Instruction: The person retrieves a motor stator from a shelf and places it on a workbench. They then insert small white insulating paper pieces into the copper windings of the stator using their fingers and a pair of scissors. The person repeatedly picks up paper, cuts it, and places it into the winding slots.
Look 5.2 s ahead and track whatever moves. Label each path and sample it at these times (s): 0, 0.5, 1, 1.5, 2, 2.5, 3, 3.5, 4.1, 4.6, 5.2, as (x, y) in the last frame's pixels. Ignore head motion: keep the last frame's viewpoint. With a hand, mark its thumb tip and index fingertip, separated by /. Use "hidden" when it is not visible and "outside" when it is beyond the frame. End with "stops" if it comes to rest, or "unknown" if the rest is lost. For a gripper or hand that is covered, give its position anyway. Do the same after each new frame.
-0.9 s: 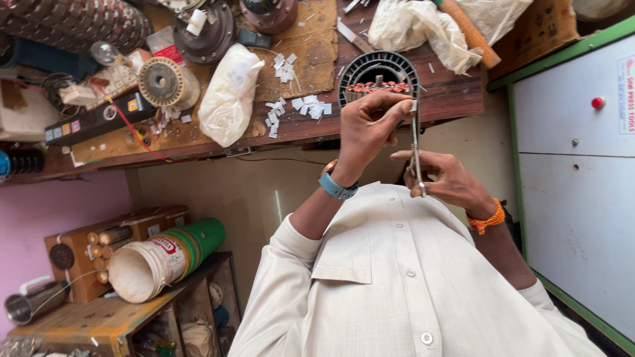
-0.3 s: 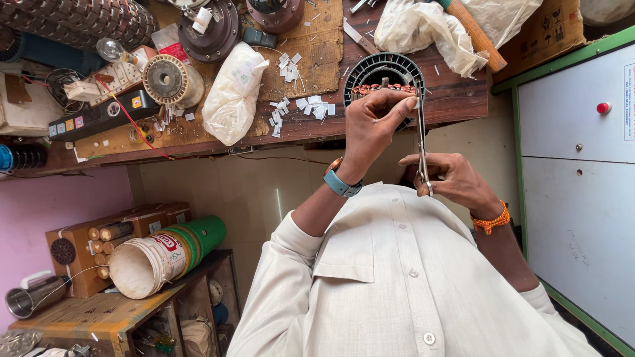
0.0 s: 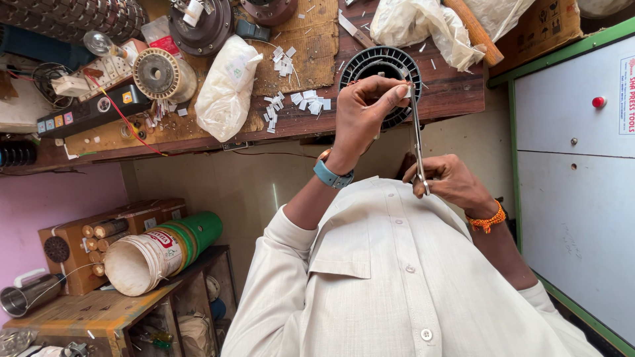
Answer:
metal scissors: (417, 139) (445, 90) (444, 69) stops
small white insulating paper piece: (408, 92) (383, 112) (377, 125) (392, 126) (463, 86) (434, 96) (399, 73) (395, 75) (391, 73) stops
left hand: (402, 89)/(407, 85) (385, 117)/(387, 104) (378, 124)/(381, 118) (385, 130)/(378, 117) (390, 118)/(397, 94) (385, 95)/(373, 34) (384, 93)/(382, 54) (389, 92)/(394, 59) (382, 77)/(390, 58) (387, 86)/(388, 65) (390, 85)/(393, 61)
right hand: (412, 187)/(407, 177) (442, 118)/(458, 102) (457, 88)/(456, 86) (402, 133)/(390, 115) (465, 87)/(462, 84) (436, 90)/(440, 87) (407, 73)/(406, 68) (405, 74)/(400, 67) (396, 74)/(398, 62) (396, 80)/(396, 72) (397, 79)/(393, 72)

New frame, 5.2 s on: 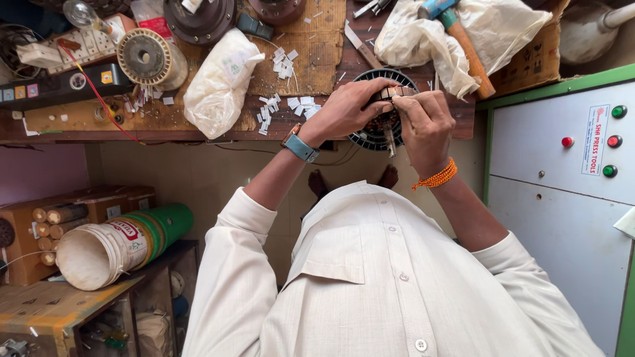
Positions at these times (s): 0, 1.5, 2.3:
copper-wound motor stator: (388, 102) (391, 126) (384, 124)
left hand: (392, 106)/(397, 83) (405, 146)/(391, 130) (386, 148)/(386, 130)
right hand: (399, 102)/(397, 95) (400, 145)/(404, 128) (398, 91)/(402, 82)

